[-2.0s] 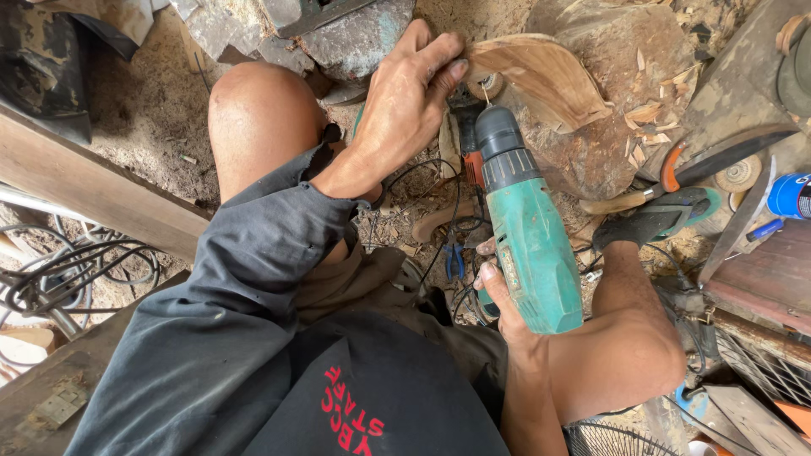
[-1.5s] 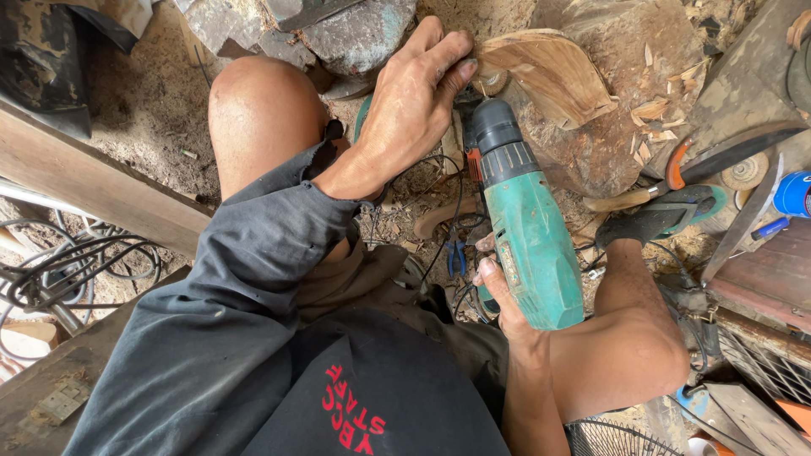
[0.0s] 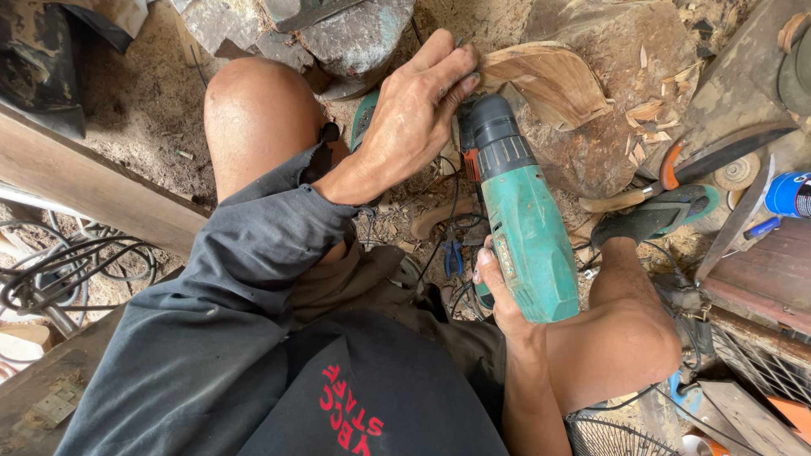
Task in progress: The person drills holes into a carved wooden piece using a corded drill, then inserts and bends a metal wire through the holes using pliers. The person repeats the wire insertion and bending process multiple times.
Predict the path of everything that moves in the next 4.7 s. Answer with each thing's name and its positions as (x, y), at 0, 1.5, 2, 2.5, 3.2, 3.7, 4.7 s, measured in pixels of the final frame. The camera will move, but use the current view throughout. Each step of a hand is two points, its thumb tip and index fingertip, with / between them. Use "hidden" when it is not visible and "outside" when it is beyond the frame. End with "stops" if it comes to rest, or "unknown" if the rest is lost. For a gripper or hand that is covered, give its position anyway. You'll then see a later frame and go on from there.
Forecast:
teal corded drill: (522, 223) (519, 236) (615, 263) (589, 248) (561, 246) (568, 244) (559, 244)
carved wooden piece: (542, 79) (543, 72) (544, 72) (516, 125) (599, 91) (602, 89) (611, 90)
left hand: (474, 80)/(475, 66) (465, 73)/(475, 66) (448, 76)/(473, 54) (497, 129)/(485, 121) (520, 116)/(512, 102) stops
right hand: (485, 255)/(498, 233) (485, 269)/(503, 238) (567, 278)/(613, 256) (540, 272)/(569, 240) (518, 275)/(547, 245) (523, 272)/(553, 238) (519, 269)/(542, 246)

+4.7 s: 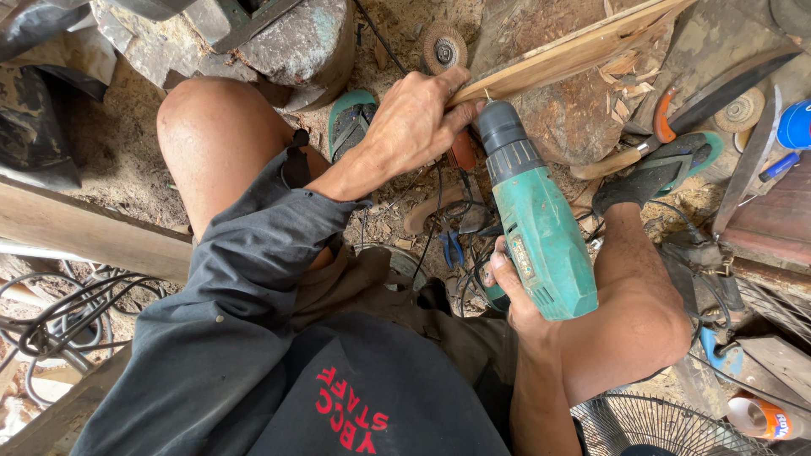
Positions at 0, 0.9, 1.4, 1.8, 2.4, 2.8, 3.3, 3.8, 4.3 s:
teal corded drill: (535, 225) (531, 220) (531, 227) (595, 259) (568, 242) (558, 240) (560, 239) (560, 239) (556, 234)
carved wooden piece: (558, 58) (563, 63) (567, 58) (520, 18) (540, 48) (584, 44) (576, 44) (573, 43) (587, 48)
left hand: (474, 106)/(467, 93) (463, 118)/(466, 89) (467, 114)/(465, 93) (475, 83)/(489, 41) (519, 96)/(522, 57) (521, 98)/(514, 63) (519, 97)/(512, 71) (519, 94)/(515, 73) (503, 102)/(495, 82)
right hand: (498, 257)/(518, 230) (492, 257)/(508, 232) (493, 263)/(509, 227) (534, 281)/(545, 253) (518, 266)/(544, 231) (510, 267)/(537, 228) (510, 265)/(536, 227) (512, 266)/(537, 228) (513, 260)/(533, 233)

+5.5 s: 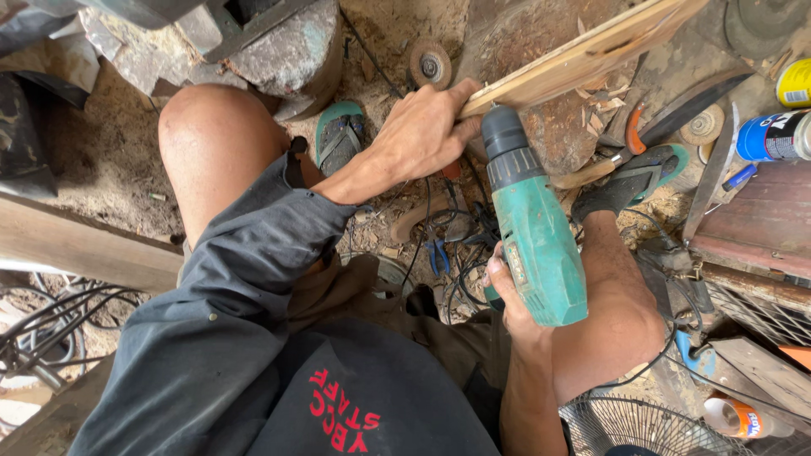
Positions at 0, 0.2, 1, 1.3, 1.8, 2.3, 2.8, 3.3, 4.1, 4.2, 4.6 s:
teal corded drill: (532, 231) (533, 231) (624, 275) (572, 257) (555, 244) (557, 242) (557, 240) (552, 244) (549, 238) stops
carved wooden piece: (568, 63) (566, 63) (498, 89) (500, 103) (529, 93) (523, 93) (524, 91) (523, 97) (527, 97) (527, 96) (521, 93)
left hand: (475, 121)/(475, 99) (467, 120)/(471, 99) (497, 50)/(510, 24) (521, 101)/(526, 51) (504, 132)/(498, 95) (505, 130)/(496, 89) (499, 130)/(492, 92) (484, 137)/(482, 103) (485, 145)/(484, 109) (492, 143)/(487, 106) (491, 133)/(480, 105)
right hand: (494, 262)/(513, 237) (494, 265)/(513, 240) (556, 290)/(582, 250) (517, 275)/(531, 252) (507, 267)/(537, 233) (508, 267)/(530, 236) (510, 267)/(531, 236) (509, 269)/(534, 237) (506, 263)/(526, 237) stops

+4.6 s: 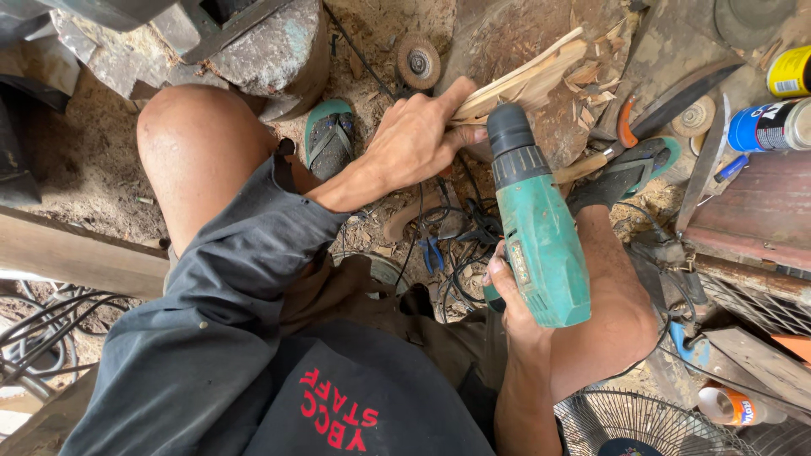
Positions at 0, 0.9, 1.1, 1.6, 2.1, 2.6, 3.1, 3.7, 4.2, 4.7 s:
teal corded drill: (537, 231) (587, 266) (560, 252) (553, 247) (550, 246) (576, 185) (592, 157) (600, 143) stops
carved wooden piece: (509, 89) (462, 161) (453, 162) (480, 129) (476, 126) (467, 84) (489, 27) (513, 24) (507, 31) (506, 30)
left hand: (480, 130)/(469, 102) (501, 128)/(503, 116) (499, 124)/(497, 97) (498, 126)/(495, 91) (492, 125)/(482, 99) (493, 67)/(490, 28) outside outside (543, 4)/outside (550, 2)/outside
right hand: (493, 261)/(516, 233) (521, 282)/(523, 265) (509, 276)/(529, 248) (502, 271)/(529, 241) (501, 273)/(529, 239) (528, 227)/(551, 194) (538, 189)/(565, 158) (546, 174)/(567, 150) stops

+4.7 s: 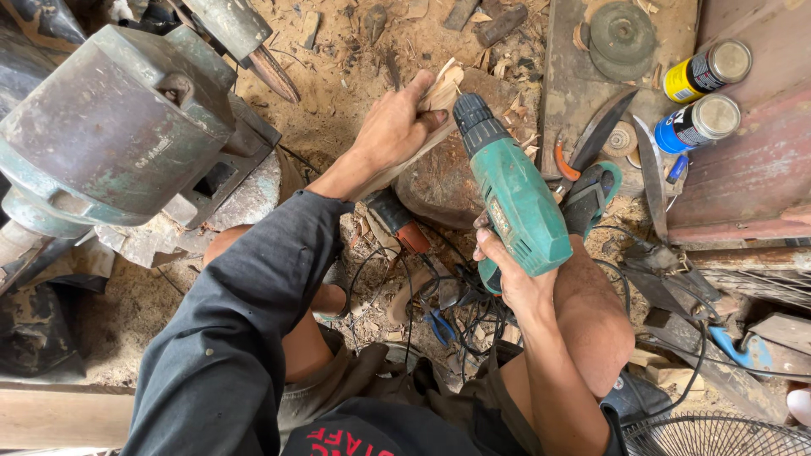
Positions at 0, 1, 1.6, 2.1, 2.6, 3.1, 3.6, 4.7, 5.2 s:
teal corded drill: (514, 196) (470, 163) (470, 171) (469, 165) (460, 165) (456, 167) (456, 173) (595, 151) (602, 146)
carved wooden piece: (418, 137) (410, 259) (410, 254) (408, 254) (411, 254) (412, 256) (414, 261) hidden hidden
left hand: (441, 111)/(438, 87) (426, 210)/(416, 196) (424, 216)/(416, 198) (426, 213)/(419, 194) stops
right hand: (484, 234)/(496, 208) (457, 189)/(460, 180) (466, 199)/(463, 178) (461, 193)/(460, 180) (451, 191)/(451, 178) (448, 192)/(448, 178) (448, 198)/(450, 185) (574, 163)/(597, 153) (584, 158)/(608, 157)

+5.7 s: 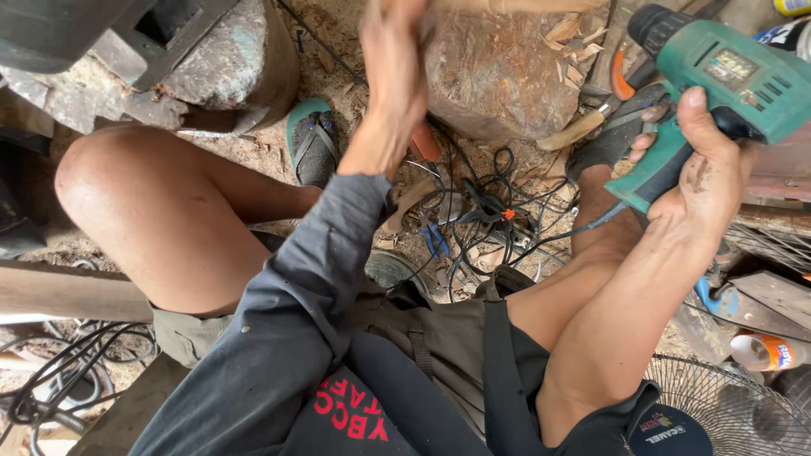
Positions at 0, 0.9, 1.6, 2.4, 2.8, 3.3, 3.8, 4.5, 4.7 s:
teal corded drill: (716, 89) outside (564, 123) (484, 92) (476, 87) (459, 82) (459, 86) stops
carved wooden piece: (494, 5) (506, 74) (500, 71) (499, 53) (498, 51) (484, 118) stops
left hand: (417, 20)/(414, 6) (490, 180)/(470, 158) (449, 122)/(446, 117) (464, 122)/(463, 123) (468, 126)/(463, 124) stops
right hand: (695, 84)/(721, 89) (802, 125)/(789, 129) (538, 162)/(551, 121) (471, 138)/(481, 100) (464, 133)/(473, 109) (451, 129)/(455, 110) (449, 130)/(457, 111) (448, 133)/(453, 118) (446, 134)/(451, 120)

